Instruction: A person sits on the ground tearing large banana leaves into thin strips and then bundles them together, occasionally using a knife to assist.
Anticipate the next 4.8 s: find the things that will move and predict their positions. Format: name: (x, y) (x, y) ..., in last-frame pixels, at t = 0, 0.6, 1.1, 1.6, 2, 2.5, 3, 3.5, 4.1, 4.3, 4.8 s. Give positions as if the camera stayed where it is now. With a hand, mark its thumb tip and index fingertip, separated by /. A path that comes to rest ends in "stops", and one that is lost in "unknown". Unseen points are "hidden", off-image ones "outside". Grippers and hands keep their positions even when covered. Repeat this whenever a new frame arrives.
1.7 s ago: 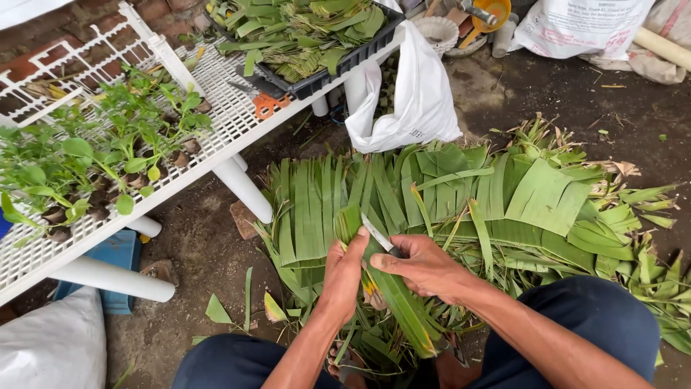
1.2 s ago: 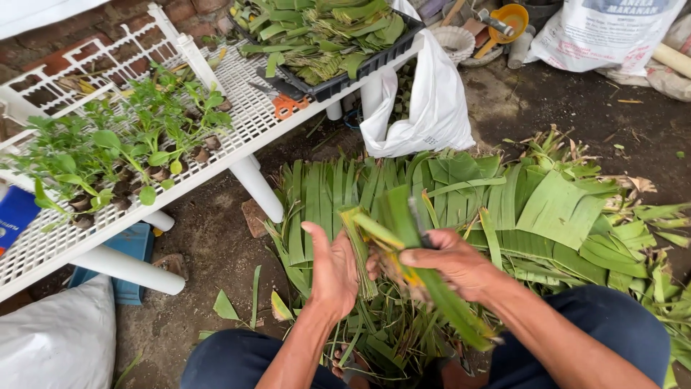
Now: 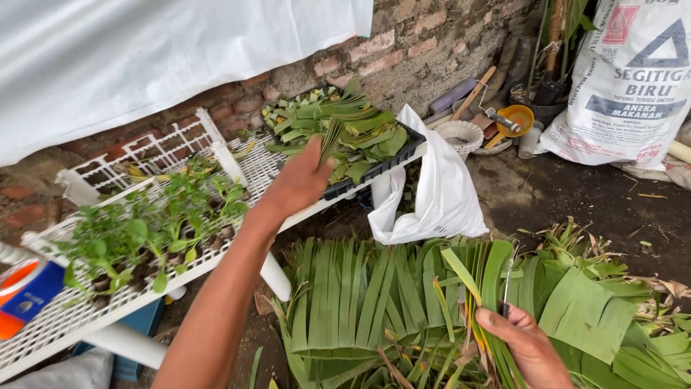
small knife with black handle: (506, 294) (512, 308) (497, 299) (407, 352) (413, 360) (476, 333) (418, 371) (400, 375) outside outside hidden
short stack of green banana leaf strips: (329, 140) (377, 127) (373, 134) stops
bundle of banana leaf strips with dry brown tips: (489, 313) (488, 311) (476, 322) (388, 379) (377, 386) (416, 312) (361, 355) (333, 352) (335, 352) (347, 356) (361, 361)
left hand: (338, 156)/(336, 164) (408, 134)/(373, 123) (409, 225)/(415, 225) (384, 346)/(401, 356) (371, 369)/(379, 355) outside (356, 342)/(381, 338) (316, 326)/(345, 333) (307, 311)/(341, 324) (319, 311)/(351, 329) (334, 315)/(366, 336)
right hand: (482, 314)/(482, 312) (485, 325)/(488, 334) (465, 317)/(462, 320) (387, 380)/(397, 375) (399, 377)/outside (442, 360)/(441, 353) outside outside outside outside outside

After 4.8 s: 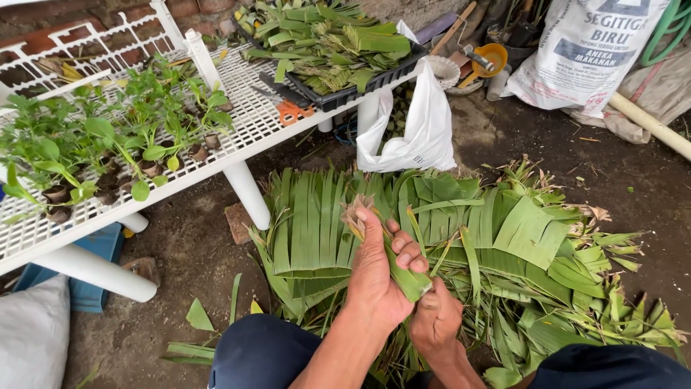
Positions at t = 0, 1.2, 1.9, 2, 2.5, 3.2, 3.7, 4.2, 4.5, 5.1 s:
small knife with black handle: hidden (473, 281) (437, 273) (437, 271) (487, 273) (451, 263) (458, 272) (428, 251) (459, 256) (467, 283)
bundle of banana leaf strips with dry brown tips: (387, 251) (389, 231) (378, 231) (377, 232) (366, 229) (373, 225) (374, 221) (379, 224) (376, 216) (396, 221)
left hand: (359, 210)/(390, 230) (380, 217)/(413, 227) (378, 220)/(402, 233) (376, 220)/(398, 234) (365, 212)/(389, 225) (402, 240)/(396, 213) (389, 232)/(380, 197) (391, 234)/(387, 199) (404, 244)/(397, 196) (403, 234)/(420, 218)
right hand: (431, 297)/(417, 312) (424, 280)/(419, 280) (402, 281)/(412, 260) (407, 275)/(410, 265) (441, 276)/(441, 271) (417, 267)/(412, 275) (473, 275)/(434, 281) (420, 272)/(403, 273) (441, 276)/(417, 276) (424, 284)/(420, 288)

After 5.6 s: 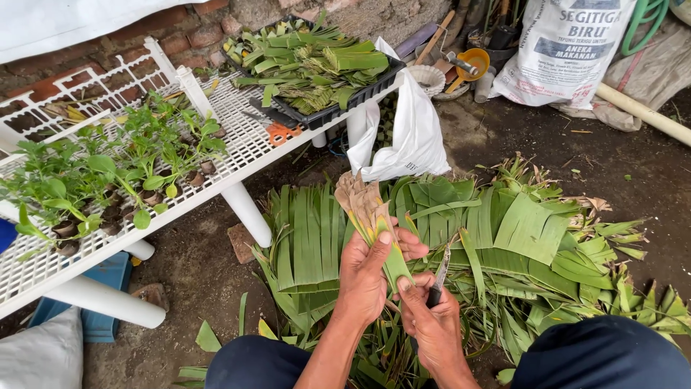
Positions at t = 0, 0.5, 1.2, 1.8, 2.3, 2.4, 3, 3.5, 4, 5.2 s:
small knife with black handle: (439, 281) (426, 287) (440, 257) (435, 253) (429, 259) (446, 266) (432, 271) (458, 281) (446, 279) (408, 259)
bundle of banana leaf strips with dry brown tips: (375, 229) (373, 232) (379, 236) (378, 234) (381, 234) (367, 236) (362, 231) (396, 251) (410, 266) (408, 287)
left hand: (388, 234)/(398, 224) (388, 233)/(393, 229) (385, 235)/(402, 228) (384, 233)/(403, 228) (387, 234)/(405, 226) (370, 228)/(386, 222) (368, 225)/(382, 226) (404, 257)/(410, 270) (417, 275)/(428, 269) (419, 262)/(422, 285)
right hand: (402, 285)/(403, 290) (393, 293)/(395, 304) (402, 258)/(403, 243) (401, 256)/(397, 252) (403, 259)/(401, 261) (420, 263)/(417, 265) (401, 279)/(394, 271) (459, 274)/(424, 258) (453, 277)/(431, 254) (437, 275)/(409, 247)

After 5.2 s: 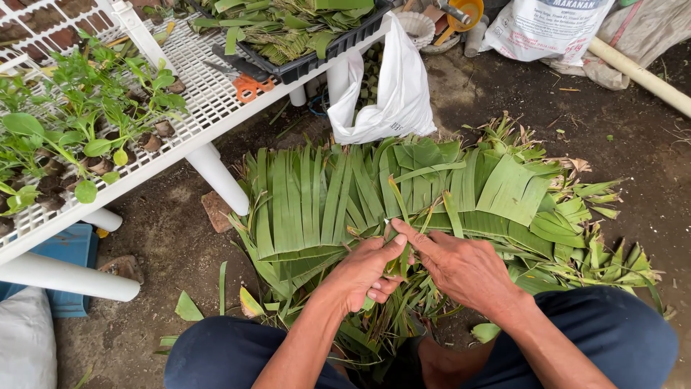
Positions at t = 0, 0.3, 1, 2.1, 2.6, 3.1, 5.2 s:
small knife with black handle: (393, 230) (423, 248) hidden (417, 248) (407, 251) (414, 245) hidden
bundle of banana leaf strips with dry brown tips: (393, 259) (397, 259) (383, 322) (367, 245) (371, 240) (377, 237) (328, 11)
left hand: (406, 234)/(408, 257) (414, 245)/(405, 254) (391, 320)/(375, 334) (381, 246)/(379, 222) (379, 256)/(368, 226) (387, 249)/(381, 219) outside
right hand: (423, 247)/(395, 217) (431, 255)/(410, 212) (659, 176)/(634, 148) (392, 271)/(398, 263) (382, 278)/(384, 250) (396, 259)/(409, 270) unknown

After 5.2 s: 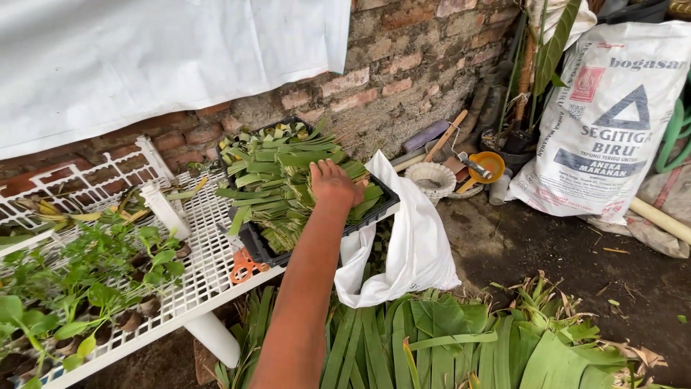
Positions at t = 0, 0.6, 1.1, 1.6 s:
small knife with black handle: hidden outside outside (206, 257)
left hand: (360, 184)/(339, 169) (358, 206)/(340, 172) outside outside/(230, 386)

